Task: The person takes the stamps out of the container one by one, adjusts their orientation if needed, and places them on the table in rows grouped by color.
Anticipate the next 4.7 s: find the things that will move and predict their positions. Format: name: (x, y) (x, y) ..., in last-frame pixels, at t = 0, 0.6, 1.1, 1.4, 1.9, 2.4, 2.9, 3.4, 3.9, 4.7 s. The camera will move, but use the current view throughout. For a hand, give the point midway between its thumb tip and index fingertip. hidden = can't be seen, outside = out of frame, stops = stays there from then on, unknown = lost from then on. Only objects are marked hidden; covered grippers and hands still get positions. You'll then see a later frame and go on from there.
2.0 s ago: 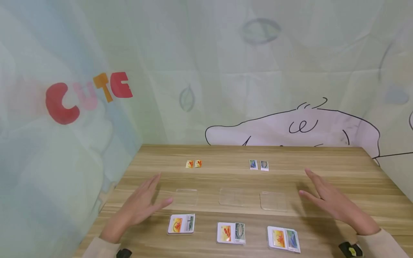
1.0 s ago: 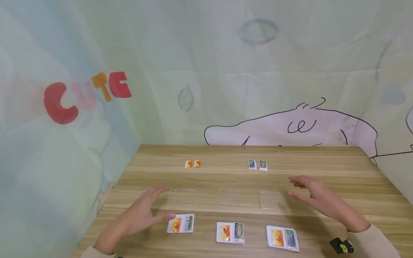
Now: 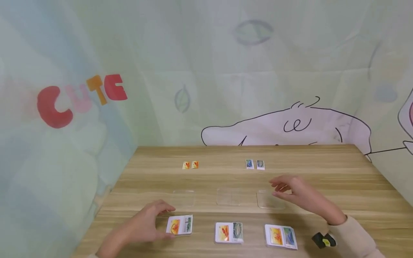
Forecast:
right hand: (262, 186) (258, 188) (253, 190) (247, 190) (237, 190) (228, 192) (221, 192) (214, 191) (208, 192) (201, 193)

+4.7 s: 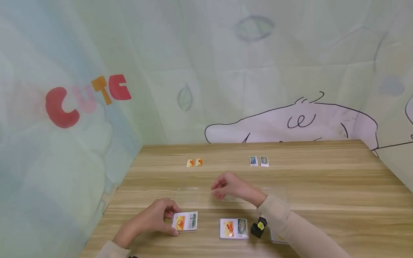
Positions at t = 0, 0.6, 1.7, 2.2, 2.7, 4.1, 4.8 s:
right hand: (205, 190) (198, 197) (194, 205) (191, 206) (189, 208) (186, 212) (186, 214)

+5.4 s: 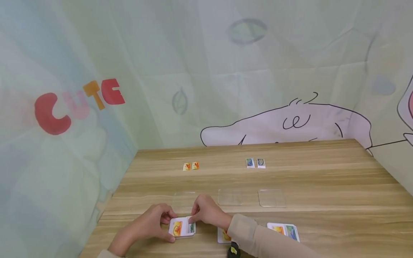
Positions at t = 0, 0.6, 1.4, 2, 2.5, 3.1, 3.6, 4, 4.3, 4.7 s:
green and white landscape stamp: (191, 226) (192, 224) (192, 224) (192, 223) (192, 221) (195, 217) (197, 215) (199, 211) (201, 208) (203, 206)
right hand: (183, 218) (184, 217) (185, 215) (184, 213) (185, 212) (188, 208) (190, 205) (192, 202) (194, 199) (197, 196)

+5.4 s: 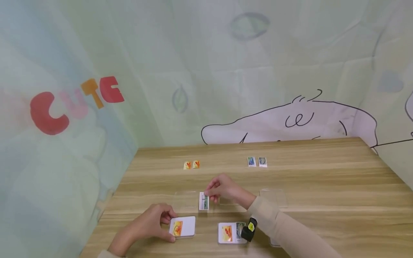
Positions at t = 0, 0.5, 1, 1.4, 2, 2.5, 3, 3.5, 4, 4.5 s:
green and white landscape stamp: (204, 201) (207, 197) (210, 194) (216, 188) (230, 181) (242, 176) (247, 172) (253, 168) (260, 165) (264, 163)
right hand: (198, 193) (201, 189) (204, 185) (210, 181) (224, 174) (235, 170) (241, 165) (246, 161) (253, 158) (257, 157)

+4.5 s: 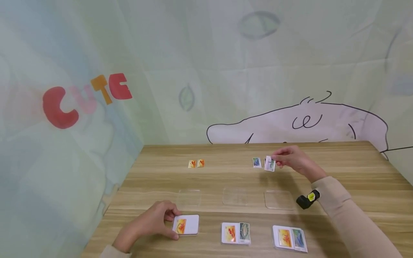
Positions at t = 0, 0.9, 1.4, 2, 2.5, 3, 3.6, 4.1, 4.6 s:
green and white landscape stamp: (270, 164) (276, 163) (278, 162) stops
right hand: (263, 157) (268, 156) (270, 155) stops

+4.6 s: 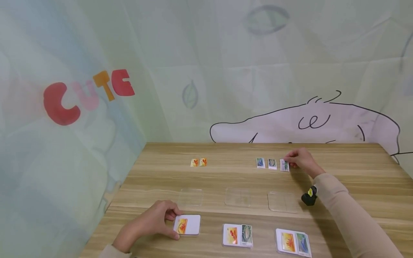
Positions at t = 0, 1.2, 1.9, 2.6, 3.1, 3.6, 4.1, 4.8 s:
right hand: (275, 159) (274, 160) (274, 161) (274, 158) (274, 157) (271, 157) (269, 155) (268, 151)

